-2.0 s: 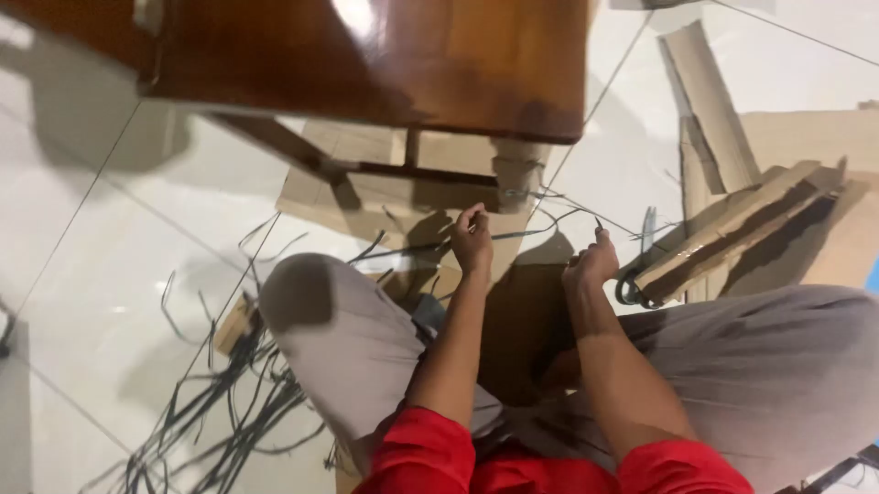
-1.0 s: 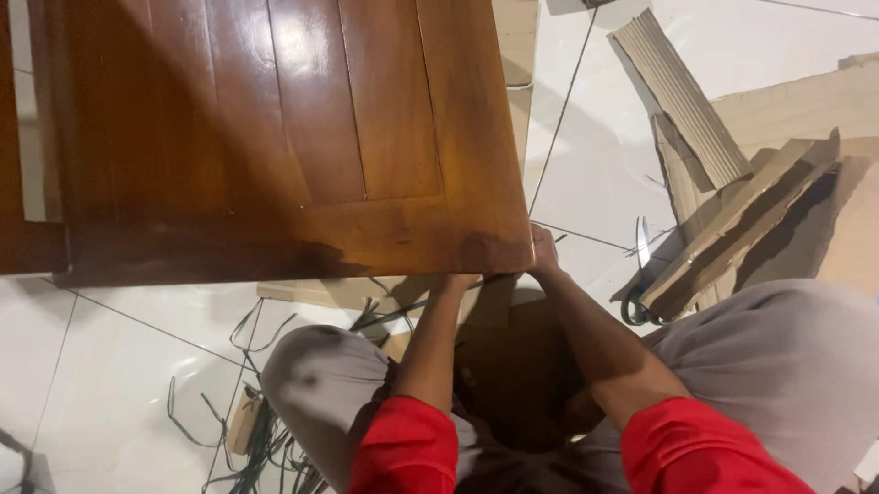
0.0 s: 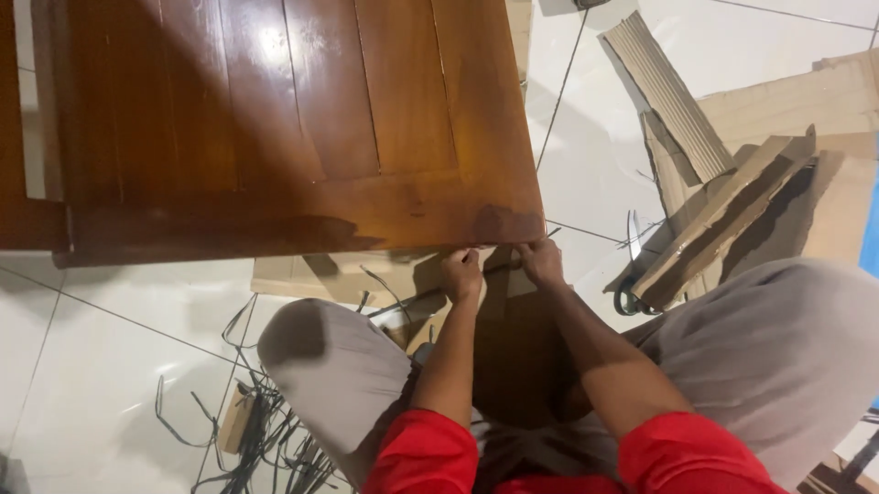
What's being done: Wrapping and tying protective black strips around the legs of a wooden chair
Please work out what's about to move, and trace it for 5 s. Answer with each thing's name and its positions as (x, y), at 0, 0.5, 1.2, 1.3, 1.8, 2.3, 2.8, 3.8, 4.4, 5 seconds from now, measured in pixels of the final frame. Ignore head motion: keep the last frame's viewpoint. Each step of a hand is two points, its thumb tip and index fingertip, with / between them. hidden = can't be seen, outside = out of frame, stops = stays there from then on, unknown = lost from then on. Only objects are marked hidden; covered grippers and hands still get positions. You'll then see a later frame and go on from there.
left hand: (472, 251)/(473, 252) (489, 249)/(480, 246) (499, 247)/(493, 247) (499, 246)/(492, 246) (498, 249)/(491, 246) (494, 256)/(487, 250) (492, 259)/(488, 257) (489, 257)/(489, 258) (487, 247)/(485, 249) (491, 257)/(486, 253)
right hand: (516, 245)/(516, 247) (499, 281)/(493, 266) (505, 269)/(503, 261) (505, 260)/(507, 252) (502, 262)/(504, 264) (508, 266)/(510, 267) (507, 267)/(510, 263) (504, 262)/(497, 260) stops

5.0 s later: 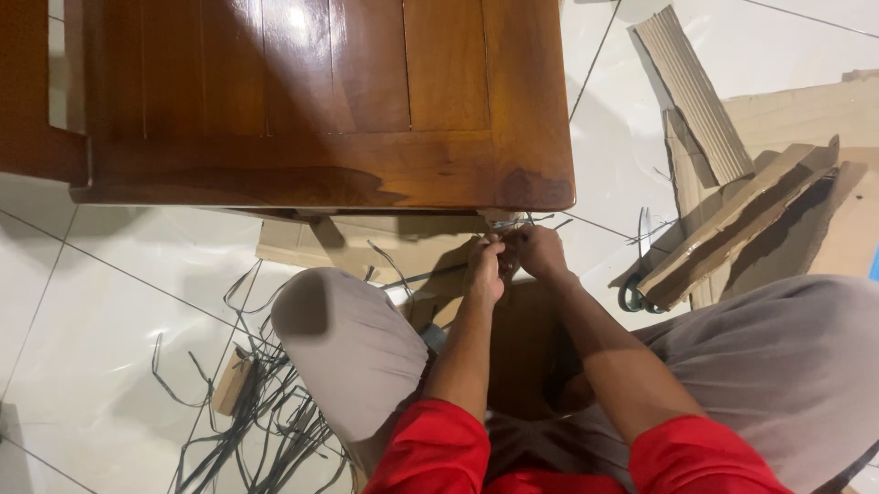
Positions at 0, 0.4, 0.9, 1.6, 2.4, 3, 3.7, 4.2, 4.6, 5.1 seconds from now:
black tying strip: (505, 237) (507, 237) (508, 238) (518, 238) (515, 244) (510, 241) (519, 246) stops
left hand: (504, 241)/(499, 237) (501, 246)/(500, 233) (503, 245)/(500, 238) (506, 250)/(508, 245) (504, 256)/(509, 248) stops
right hand: (516, 240)/(510, 240) (517, 240)/(514, 241) (516, 243)/(514, 242) (533, 235)/(534, 237) (542, 229)/(539, 234) (531, 229)/(533, 229) (527, 237)/(530, 223) (533, 228)/(530, 226) (534, 229)/(530, 230) (523, 210)/(528, 212)

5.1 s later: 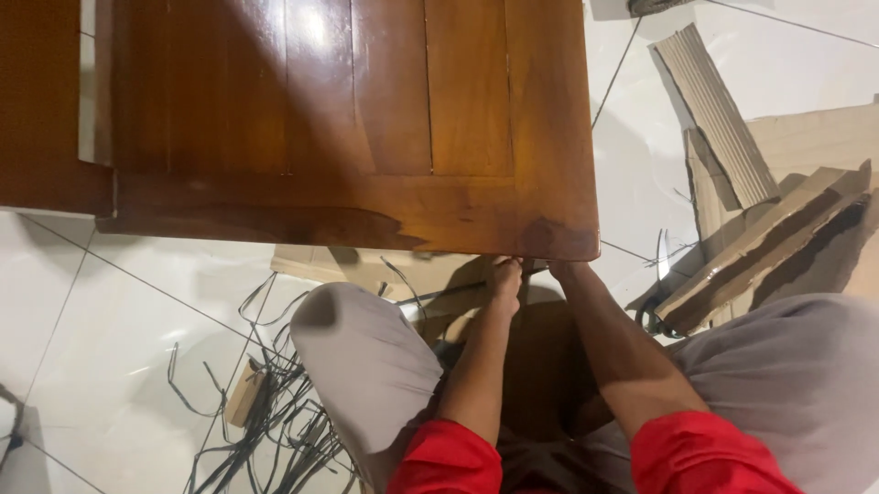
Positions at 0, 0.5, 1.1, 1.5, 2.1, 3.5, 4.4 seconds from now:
left hand: (516, 265)/(521, 260) (502, 260)/(511, 251) (509, 263)/(518, 261) (510, 264)/(519, 262) (512, 265)/(521, 261) (510, 265)/(517, 253) (506, 254)/(502, 251)
right hand: (531, 218)/(535, 221) (523, 252)/(526, 252) (523, 245)/(523, 245) (513, 255)/(518, 251) (512, 256)/(517, 254) (520, 250)/(516, 253) (517, 258)/(515, 256)

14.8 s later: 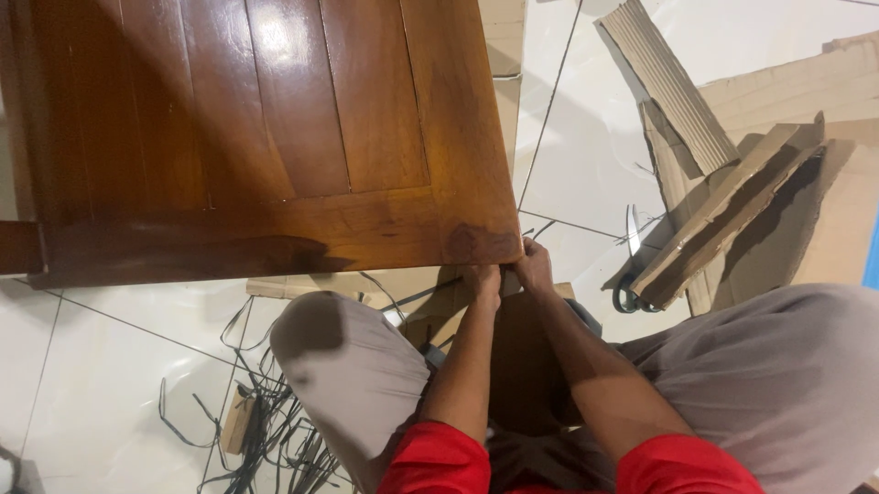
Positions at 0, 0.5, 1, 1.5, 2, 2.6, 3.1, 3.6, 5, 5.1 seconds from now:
left hand: (489, 248)/(481, 247) (487, 247)/(479, 245) (488, 251)/(480, 245) (474, 258)/(473, 246) (464, 255)/(466, 242) (483, 256)/(475, 243) (497, 261)/(491, 258) (495, 262)/(485, 253) (468, 239)/(445, 238) (472, 238)/(452, 236)
right hand: (508, 247)/(506, 252) (506, 250)/(506, 251) (508, 250)/(508, 247) (506, 255)/(505, 251) (506, 255)/(508, 246) (506, 249)/(501, 251) (505, 254)/(502, 250) (506, 258)/(505, 246) (512, 241)/(517, 235) (513, 239)/(518, 234)

